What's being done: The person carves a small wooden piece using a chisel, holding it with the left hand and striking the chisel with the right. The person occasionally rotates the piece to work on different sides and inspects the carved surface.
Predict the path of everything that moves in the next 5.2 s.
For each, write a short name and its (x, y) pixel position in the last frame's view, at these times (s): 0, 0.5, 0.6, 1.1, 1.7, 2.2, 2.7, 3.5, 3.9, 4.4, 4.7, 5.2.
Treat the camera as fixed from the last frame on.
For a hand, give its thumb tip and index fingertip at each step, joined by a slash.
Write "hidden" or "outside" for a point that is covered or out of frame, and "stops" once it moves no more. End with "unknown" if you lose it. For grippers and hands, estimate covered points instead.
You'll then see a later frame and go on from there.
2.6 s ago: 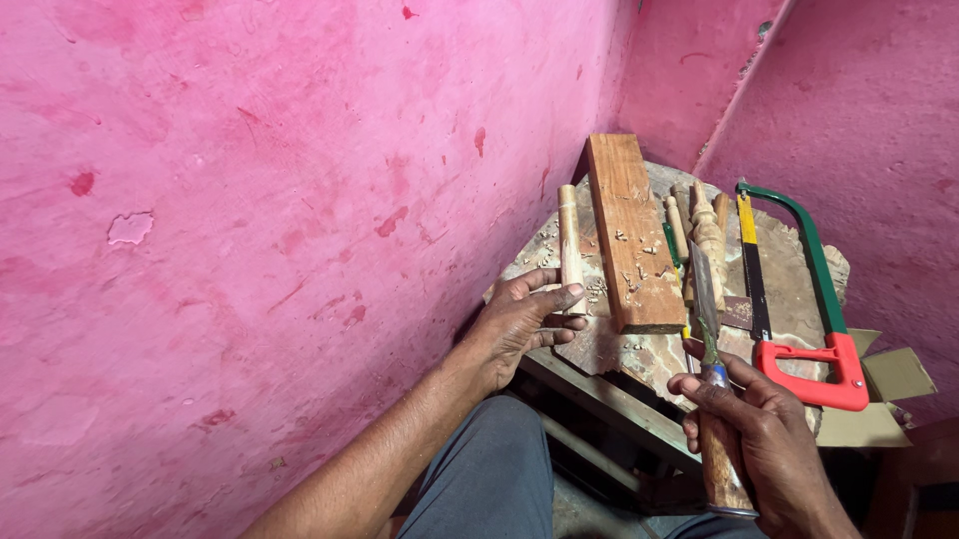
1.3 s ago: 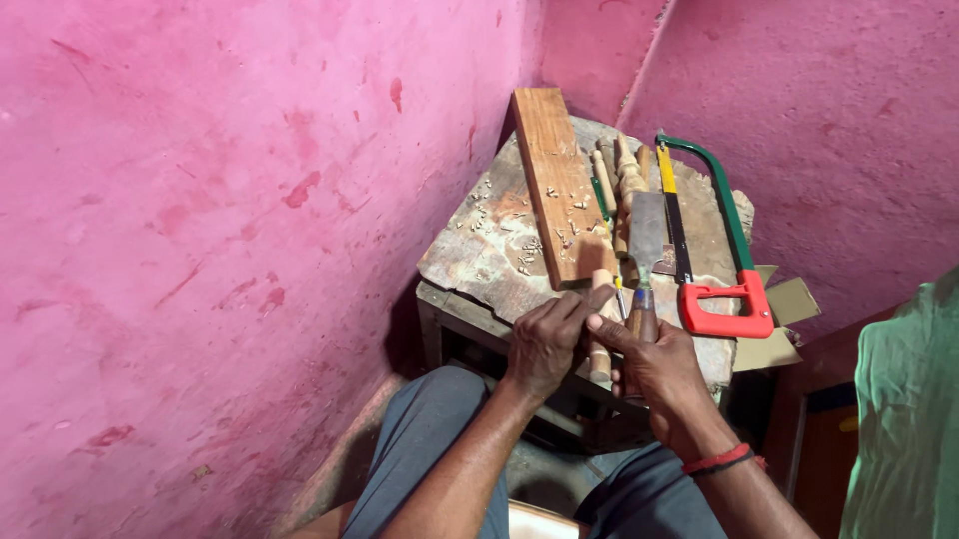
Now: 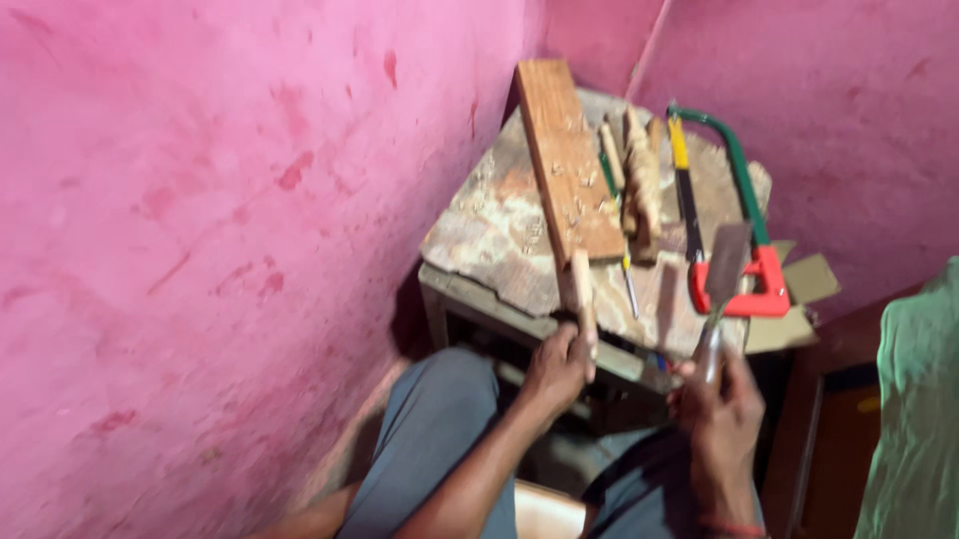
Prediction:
small pale wooden dowel: (584, 307) (590, 318) (589, 317) (579, 308) (600, 276) (603, 256) (605, 246) (607, 236) (602, 238) (601, 252) (582, 243) (551, 169)
wide chisel with wooden handle: (713, 322) (651, 341) (645, 354) (621, 379) (648, 331) (649, 334) (631, 348) (624, 351) (624, 350) (631, 349) (648, 318) (664, 155)
brown wooden plank: (569, 162) (569, 162) (569, 162) (569, 162) (569, 162) (569, 162) (569, 162) (569, 162) (569, 162) (569, 162) (569, 162) (585, 116)
left hand: (589, 334)/(584, 357) (595, 341)/(597, 364) (590, 340)/(595, 364) (580, 331)/(588, 346) (611, 299)/(610, 319) (605, 272)/(607, 289) (602, 267)/(606, 286) (591, 263)/(601, 282) (591, 265)/(601, 281) (594, 279)/(601, 301) (585, 279)/(581, 294) (561, 209)/(565, 208)
right hand: (688, 371)/(697, 348) (641, 382)/(653, 357) (636, 398)/(640, 385) (630, 421)/(611, 411) (633, 378)/(655, 360) (638, 377)/(655, 356) (625, 384)/(637, 367) (626, 383)/(634, 363) (626, 379)/(635, 359) (635, 388)/(649, 365) (632, 357)/(653, 350) (644, 206)/(662, 203)

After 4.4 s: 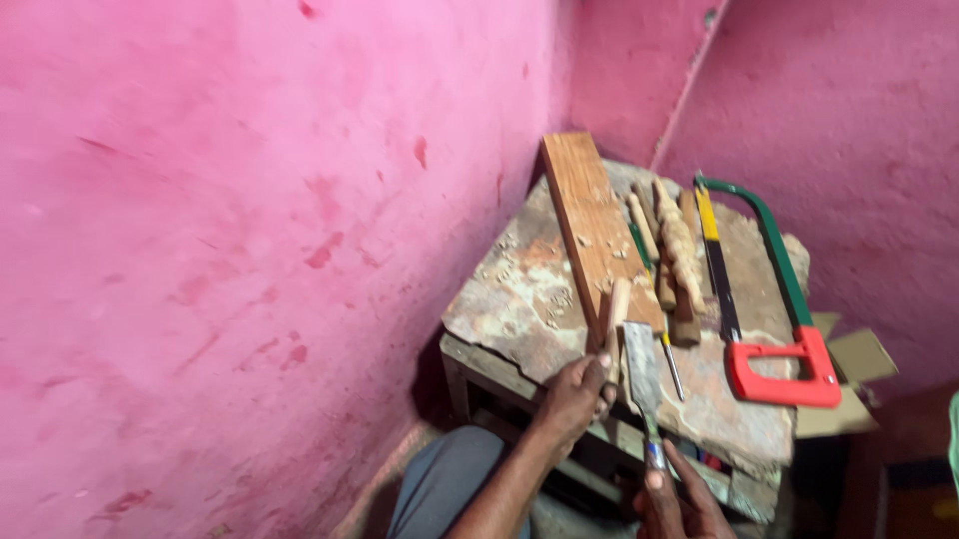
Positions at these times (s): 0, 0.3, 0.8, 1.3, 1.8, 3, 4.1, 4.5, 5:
small pale wooden dowel: (614, 329) (594, 319) (561, 246) (568, 257) (531, 260) (487, 263) (541, 271) (548, 281) (555, 288)
wide chisel with wooden handle: (650, 431) (668, 396) (675, 233) (640, 276) (616, 294) (569, 293) (629, 319) (643, 327) (649, 333)
brown wooden plank: (599, 234) (599, 234) (593, 196) (589, 217) (583, 229) (561, 226) (617, 244) (617, 257) (626, 265)
left hand: (607, 358)/(615, 381) (598, 357)/(595, 371) (571, 287)/(576, 283) (570, 291)/(564, 275) (539, 289)/(517, 271) (494, 296)/(511, 288) (544, 306)/(559, 301) (549, 318)/(566, 318) (553, 325)/(570, 320)
right hand: (656, 477)/(671, 450) (652, 439)/(675, 432) (656, 285)/(675, 280) (631, 318)/(654, 310) (601, 338)/(631, 329) (558, 335)/(584, 330) (609, 359)/(639, 361) (616, 368)/(650, 373) (626, 379)/(660, 382)

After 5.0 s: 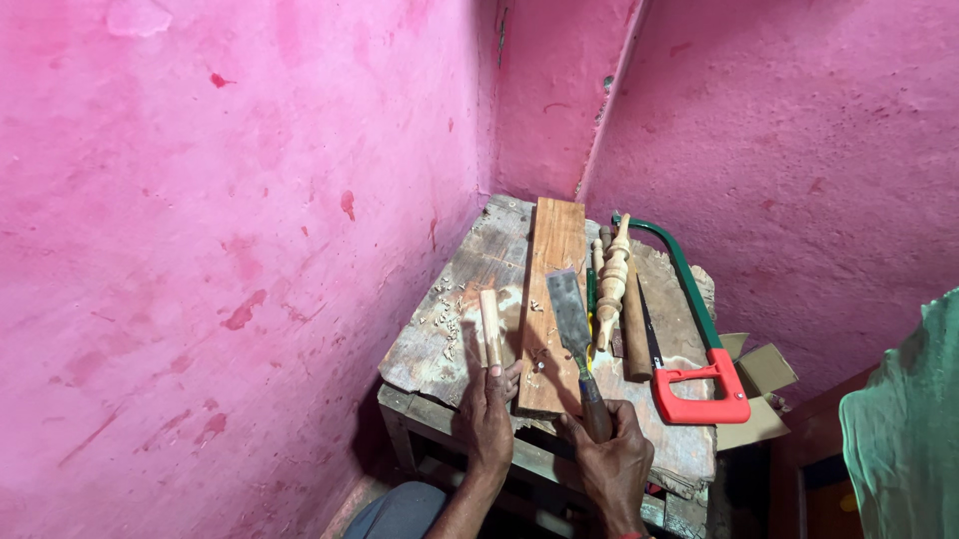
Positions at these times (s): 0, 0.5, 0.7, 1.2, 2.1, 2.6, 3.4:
small pale wooden dowel: (490, 331) (492, 327) (501, 333) (557, 407) (574, 381) (568, 388) (570, 389)
wide chisel with wooden handle: (583, 368) (588, 366) (610, 367) (617, 479) (593, 524) (593, 461) (593, 500)
left hand: (490, 369)/(508, 361) (496, 365)/(513, 356) (509, 377)/(517, 384) (548, 443)/(568, 471) (557, 411)/(578, 439) (555, 410)/(577, 444) (558, 421)/(583, 444)
right hand: (565, 416)/(597, 416) (569, 412)/(604, 412) (587, 414)/(622, 422) (615, 536)/(621, 499) outside/(606, 537) (593, 497)/(606, 468) outside/(603, 508)

